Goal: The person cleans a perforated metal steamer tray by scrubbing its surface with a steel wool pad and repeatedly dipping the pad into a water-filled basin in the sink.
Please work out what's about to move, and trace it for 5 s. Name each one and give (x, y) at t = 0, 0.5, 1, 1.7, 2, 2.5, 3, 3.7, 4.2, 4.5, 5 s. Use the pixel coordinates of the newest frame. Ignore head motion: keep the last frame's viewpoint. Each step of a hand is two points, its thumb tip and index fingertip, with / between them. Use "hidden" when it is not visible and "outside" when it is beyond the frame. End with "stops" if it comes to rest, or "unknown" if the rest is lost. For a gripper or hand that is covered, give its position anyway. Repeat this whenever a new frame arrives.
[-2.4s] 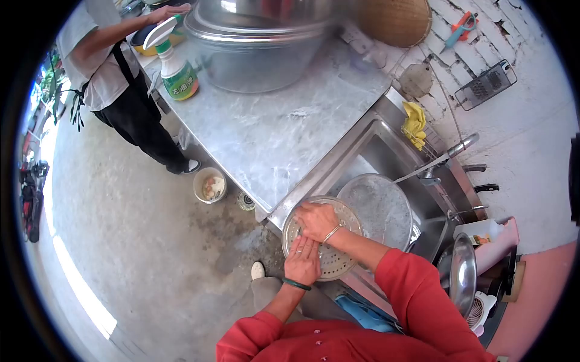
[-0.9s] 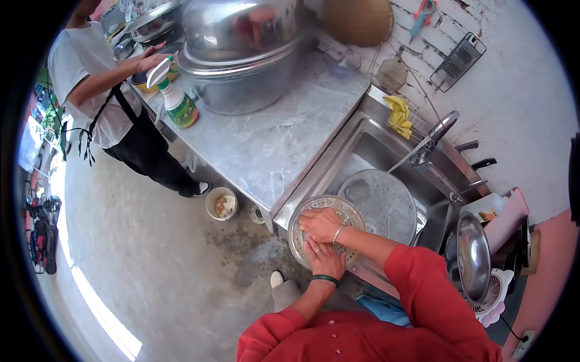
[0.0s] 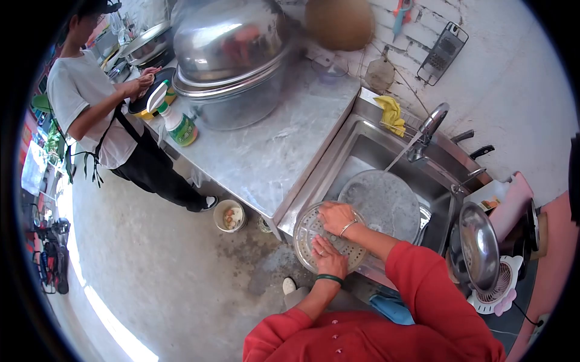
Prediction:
perforated metal steamer tray: (331, 238) (323, 230) (323, 230) (323, 227) (323, 230) (319, 233) (322, 231) (321, 229) stops
steel wool pad: (325, 214) (384, 197) (421, 168) (417, 161) (399, 189) (318, 219) (312, 216) (300, 213) (301, 227) (296, 234) (299, 211)
left hand: (346, 256)/(324, 238) (333, 250)/(313, 231) (334, 250)/(314, 232) (334, 250)/(314, 231) (321, 248)/(310, 231) (311, 249)/(279, 240) (309, 252)/(295, 252) (314, 250)/(300, 251) (311, 249)/(299, 250) (312, 248)/(299, 249) (312, 251)/(301, 254)
right hand: (320, 218)/(323, 216) (380, 187)/(384, 184) (420, 175)/(423, 161) (423, 155)/(425, 152) (402, 178)/(406, 178) (315, 224)/(319, 217) (309, 217)/(312, 213) (297, 213)/(300, 210) (300, 225)/(300, 221) (293, 228)/(294, 224) (295, 211)/(297, 208)

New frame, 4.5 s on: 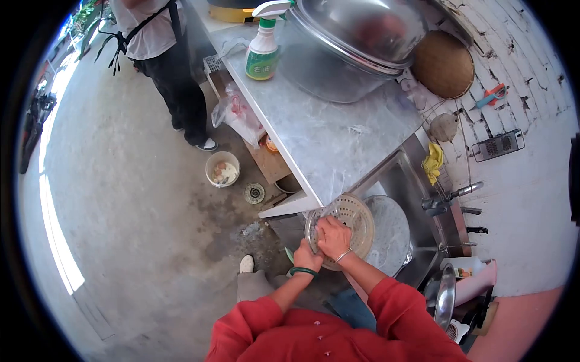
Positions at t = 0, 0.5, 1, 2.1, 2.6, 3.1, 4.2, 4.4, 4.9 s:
steel wool pad: (322, 229) (331, 207) (312, 236) (317, 232) (337, 228) (336, 221) (334, 233) (337, 205) (344, 201)
left hand: (326, 247)/(311, 243) (326, 251)/(312, 249) (329, 250)/(315, 246) (330, 255)/(320, 251) (336, 258)/(329, 256) (339, 263)/(336, 264) (319, 241)/(311, 239) stops
right hand: (322, 222)/(323, 218) (327, 206)/(330, 203) (309, 238)/(310, 235) (312, 231)/(314, 231) (330, 234)/(333, 234) (332, 219)/(336, 221) (329, 233)/(333, 230) (335, 205)/(338, 203) (344, 203)/(346, 201)

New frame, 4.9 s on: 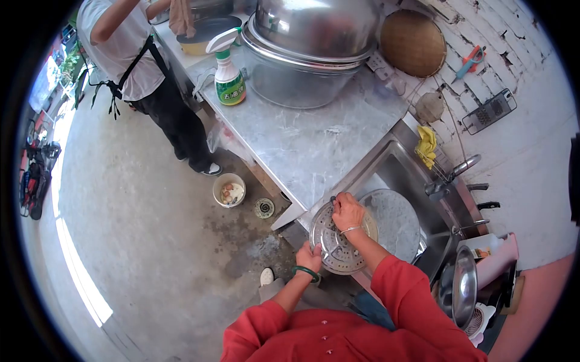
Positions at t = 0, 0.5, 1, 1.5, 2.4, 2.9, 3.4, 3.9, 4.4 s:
steel wool pad: (335, 202) (327, 236) (336, 216) (333, 223) (327, 232) (333, 209) (318, 236) (318, 234) (344, 224)
right hand: (335, 204)/(337, 202) (329, 228)/(331, 226) (331, 218)/(332, 215) (333, 219)/(334, 217) (325, 231)/(327, 229) (329, 210)/(331, 209) (316, 236)/(318, 234) (316, 234)/(317, 232) (340, 223)/(343, 222)

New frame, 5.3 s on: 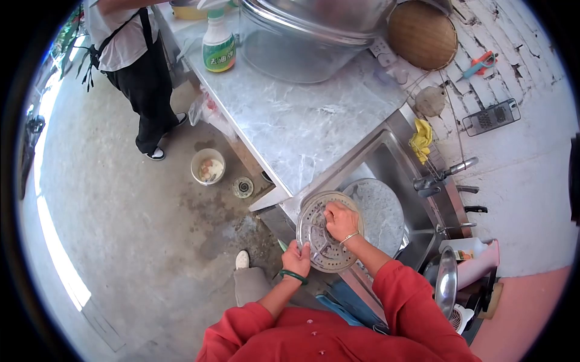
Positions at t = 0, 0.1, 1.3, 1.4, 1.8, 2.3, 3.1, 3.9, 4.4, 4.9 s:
steel wool pad: (330, 214) (330, 214) (312, 235) (313, 236) (383, 212) (372, 243) (325, 210) (370, 231) (326, 223) (301, 228)
left hand: (306, 245)/(306, 242) (307, 244)/(306, 243) (305, 244)/(304, 243) (305, 244)/(303, 243) (304, 245)/(304, 244) (306, 240)/(304, 243) (300, 237)/(297, 238) (311, 242)/(310, 246) (311, 242)/(306, 237) (298, 236)/(292, 229)
right hand: (325, 215)/(326, 214) (326, 214)/(327, 211) (309, 234)/(310, 232) (310, 237)/(310, 233) (382, 209)/(385, 210) (363, 248)/(365, 243) (330, 219)/(324, 209) (375, 229)/(374, 225) (323, 228)/(324, 217) (305, 235)/(298, 226)

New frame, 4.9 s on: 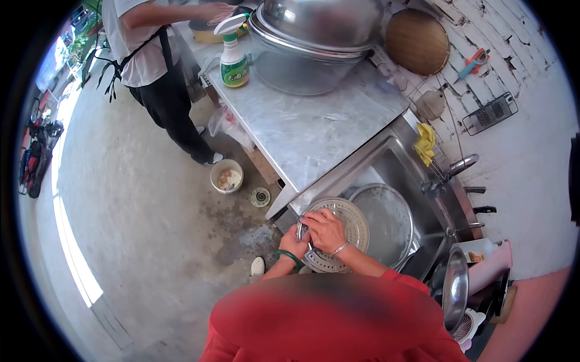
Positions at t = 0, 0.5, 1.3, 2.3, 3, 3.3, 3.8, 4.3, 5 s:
steel wool pad: (308, 224) (305, 227) (348, 201) (310, 215) (354, 207) (329, 207) (335, 204) (315, 213) (326, 208)
right hand: (312, 231)/(305, 221) (313, 235)/(303, 227) (348, 209)/(343, 200) (314, 226)/(308, 216) (354, 207)/(351, 203) (332, 200)/(330, 199) (334, 201)/(334, 197) (318, 206)/(316, 203) (329, 202)/(330, 199)

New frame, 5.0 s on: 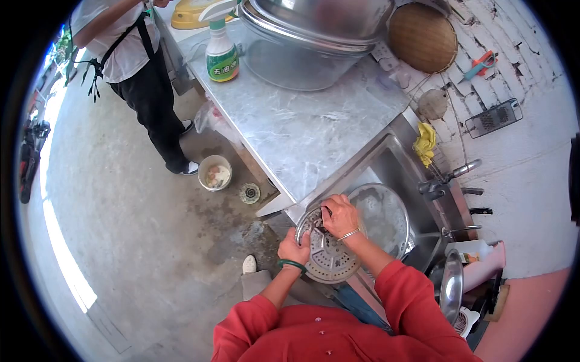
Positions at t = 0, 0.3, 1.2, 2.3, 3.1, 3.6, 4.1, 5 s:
steel wool pad: (324, 214) (323, 216) (323, 216) (351, 208) (331, 222) (323, 224) (318, 224) (326, 213)
left hand: (308, 232)/(299, 236) (307, 233)/(300, 236) (308, 232)/(299, 235) (304, 235)/(302, 236) (310, 239)/(303, 234) (309, 238)/(301, 234) (319, 251)/(316, 252) (322, 252)/(320, 249)
right hand: (327, 208)/(329, 206) (323, 210)/(321, 209) (324, 209)/(323, 209) (346, 212)/(349, 209) (326, 223)/(332, 213) (317, 223)/(326, 216) (313, 219)/(321, 218) (321, 207)/(324, 210)

